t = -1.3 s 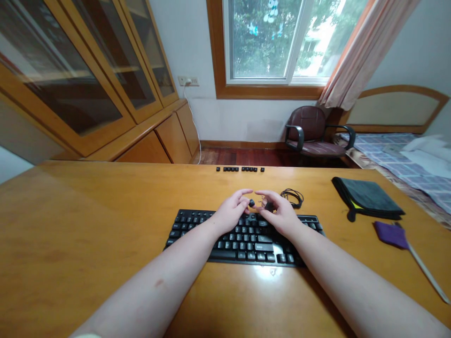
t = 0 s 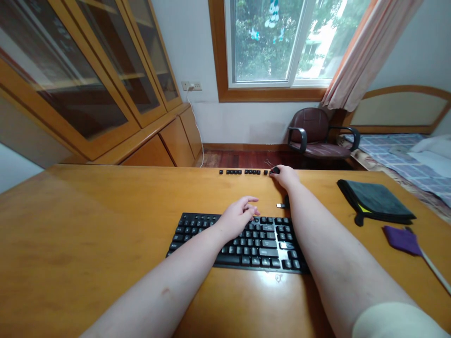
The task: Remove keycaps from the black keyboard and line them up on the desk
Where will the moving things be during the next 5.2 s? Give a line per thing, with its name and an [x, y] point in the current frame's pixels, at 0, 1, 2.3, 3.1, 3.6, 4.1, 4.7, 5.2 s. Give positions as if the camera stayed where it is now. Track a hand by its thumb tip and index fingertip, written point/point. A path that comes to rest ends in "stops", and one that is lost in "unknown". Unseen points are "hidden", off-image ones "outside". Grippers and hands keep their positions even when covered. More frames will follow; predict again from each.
black keyboard: [248, 242] [248, 242] [248, 242] [242, 243] [239, 244] stops
keycap puller: [276, 170] [274, 170] [272, 197] [265, 204] [260, 207] [262, 210] [272, 201] [275, 201]
black keycap: hidden hidden hidden hidden hidden [252, 218] [257, 209] [259, 207]
left hand: [256, 209]/[259, 202] [256, 209]/[259, 203] [265, 227]/[264, 213] [257, 229]/[256, 214] [259, 222]/[258, 220] [260, 221]/[258, 221] [259, 215]/[262, 208] [257, 207]/[263, 205]
right hand: [271, 174]/[272, 171] [270, 174]/[270, 170] [270, 202]/[269, 201] [264, 208]/[262, 213] [259, 213]/[257, 216] [259, 215]/[258, 218] [267, 205]/[261, 205] [267, 206]/[259, 206]

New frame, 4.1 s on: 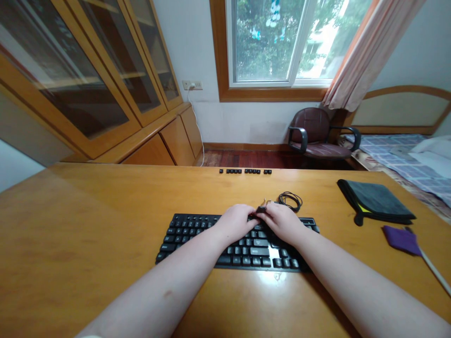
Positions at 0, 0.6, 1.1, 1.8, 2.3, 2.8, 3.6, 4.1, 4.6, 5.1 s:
keycap puller: [261, 209] [272, 200] [275, 200] [271, 207] [282, 201] [271, 210] [283, 160] [276, 169] stops
black keycap: [252, 217] [257, 208] [258, 206] [250, 200] [255, 205] [258, 208] [280, 164] [273, 172] stops
left hand: [260, 220]/[257, 220] [259, 213]/[262, 207] [256, 205]/[263, 204] [251, 196]/[254, 200] [257, 202]/[256, 196] [259, 207]/[257, 197] [258, 209]/[261, 204] stops
right hand: [259, 214]/[258, 217] [266, 204]/[261, 204] [267, 205]/[259, 204] [266, 213]/[261, 213] [277, 202]/[277, 212] [260, 214]/[256, 208] [279, 167]/[280, 164] [275, 173]/[275, 170] stops

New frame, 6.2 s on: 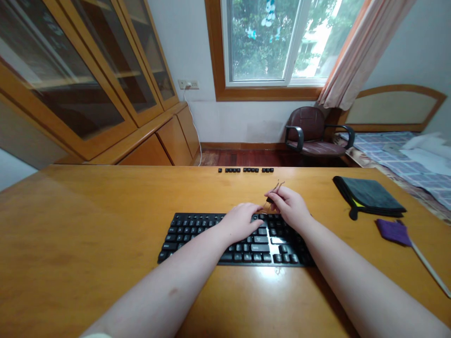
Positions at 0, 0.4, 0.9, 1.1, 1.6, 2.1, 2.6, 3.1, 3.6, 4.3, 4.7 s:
keycap puller: [271, 197] [263, 201] [262, 210] [270, 199] [271, 199] [277, 197] [275, 200] [270, 206] [287, 164] [279, 167] [279, 168]
black keycap: hidden hidden hidden [257, 208] [257, 206] [258, 205] [250, 195] [258, 203] [285, 168] [276, 170] [275, 170]
left hand: [263, 222]/[264, 210] [260, 225]/[262, 213] [257, 219]/[258, 219] [259, 214]/[261, 211] [258, 212]/[261, 205] [255, 202]/[262, 205] [249, 194]/[251, 197] [256, 207]/[257, 194] [257, 206]/[257, 198] [259, 208]/[259, 201] [259, 208]/[259, 202]
right hand: [269, 195]/[266, 200] [260, 203]/[260, 209] [255, 216]/[255, 215] [261, 204]/[258, 208] [262, 202]/[257, 202] [265, 201]/[260, 202] [267, 204]/[261, 205] [260, 208]/[254, 204] [285, 169]/[285, 167] [277, 171]/[277, 169] [277, 171]/[277, 169]

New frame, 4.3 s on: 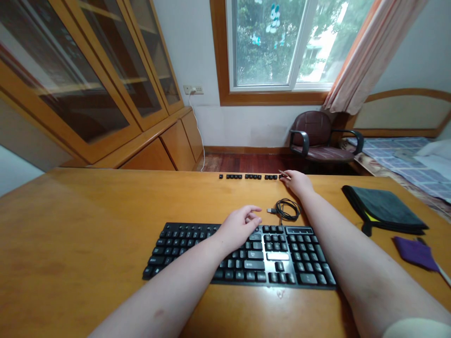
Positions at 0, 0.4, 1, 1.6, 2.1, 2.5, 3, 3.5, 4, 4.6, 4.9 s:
black keyboard: [233, 253] [233, 253] [233, 253] [233, 253] [233, 253] [233, 253] [224, 260] stops
keycap puller: [283, 174] [284, 174] [284, 175] [284, 175] [306, 174] [276, 205] [267, 213] [260, 223] [264, 223] [271, 213] [279, 209]
left hand: [261, 220]/[262, 212] [261, 220]/[262, 212] [260, 220]/[262, 212] [260, 220]/[261, 212] [263, 226]/[266, 218] [266, 236]/[265, 217] [257, 245]/[259, 225] [260, 237]/[259, 234] [259, 236]/[257, 235] [261, 233]/[260, 231] [261, 224]/[263, 216]
right hand: [281, 178]/[282, 176] [281, 178]/[281, 175] [281, 178]/[281, 175] [281, 179]/[281, 176] [306, 181]/[293, 182] [278, 203]/[273, 201] [267, 211]/[266, 212] [260, 228]/[259, 230] [259, 228]/[261, 233] [262, 222]/[262, 230] [269, 214]/[262, 214]

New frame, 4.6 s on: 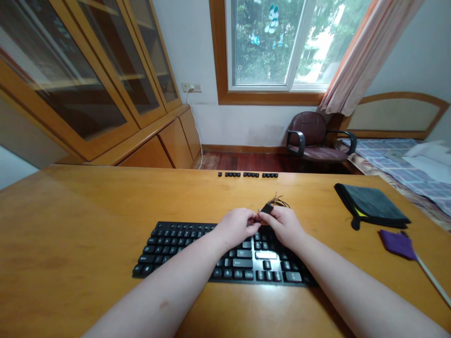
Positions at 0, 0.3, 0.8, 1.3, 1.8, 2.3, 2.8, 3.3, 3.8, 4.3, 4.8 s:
keycap puller: [267, 208] [275, 204] [271, 210] [268, 214] [276, 208] [272, 216] [282, 209] [282, 202] [285, 172] stops
black keycap: [256, 221] [259, 213] [255, 215] [253, 218] [260, 215] [255, 214] [256, 210] [267, 201] [284, 175] stops
left hand: [258, 227]/[257, 225] [258, 218]/[260, 211] [258, 218]/[262, 215] [257, 222]/[264, 223] [259, 213]/[263, 216] [257, 209]/[258, 215] [254, 207]/[257, 207] [256, 212]/[259, 201] [258, 218]/[263, 211] stops
right hand: [259, 216]/[259, 224] [265, 209]/[259, 209] [263, 214]/[256, 215] [261, 217]/[255, 220] [266, 213]/[260, 215] [264, 223]/[259, 225] [270, 209]/[265, 204] [268, 204]/[269, 198] [284, 176]/[284, 174] stops

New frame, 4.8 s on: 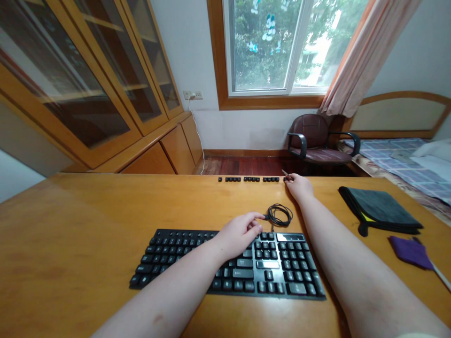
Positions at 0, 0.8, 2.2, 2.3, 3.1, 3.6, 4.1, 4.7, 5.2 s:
keycap puller: [287, 176] [285, 176] [267, 214] [265, 216] [264, 217] [265, 219] [261, 225] [273, 211] [272, 215]
black keycap: hidden hidden hidden hidden hidden hidden [256, 237] [260, 223] [259, 223]
left hand: [261, 227]/[266, 219] [261, 227]/[266, 220] [258, 244]/[261, 233] [257, 245]/[260, 234] [251, 232]/[260, 226] [253, 233]/[261, 229] [260, 239]/[260, 237] [264, 229]/[264, 225] [261, 228]/[266, 224]
right hand: [286, 180]/[287, 178] [286, 180]/[285, 178] [268, 212]/[268, 212] [267, 213]/[267, 214] [268, 216]/[267, 217] [267, 218]/[266, 219] [261, 232]/[262, 235] [270, 216]/[266, 221] [268, 220]/[264, 223]

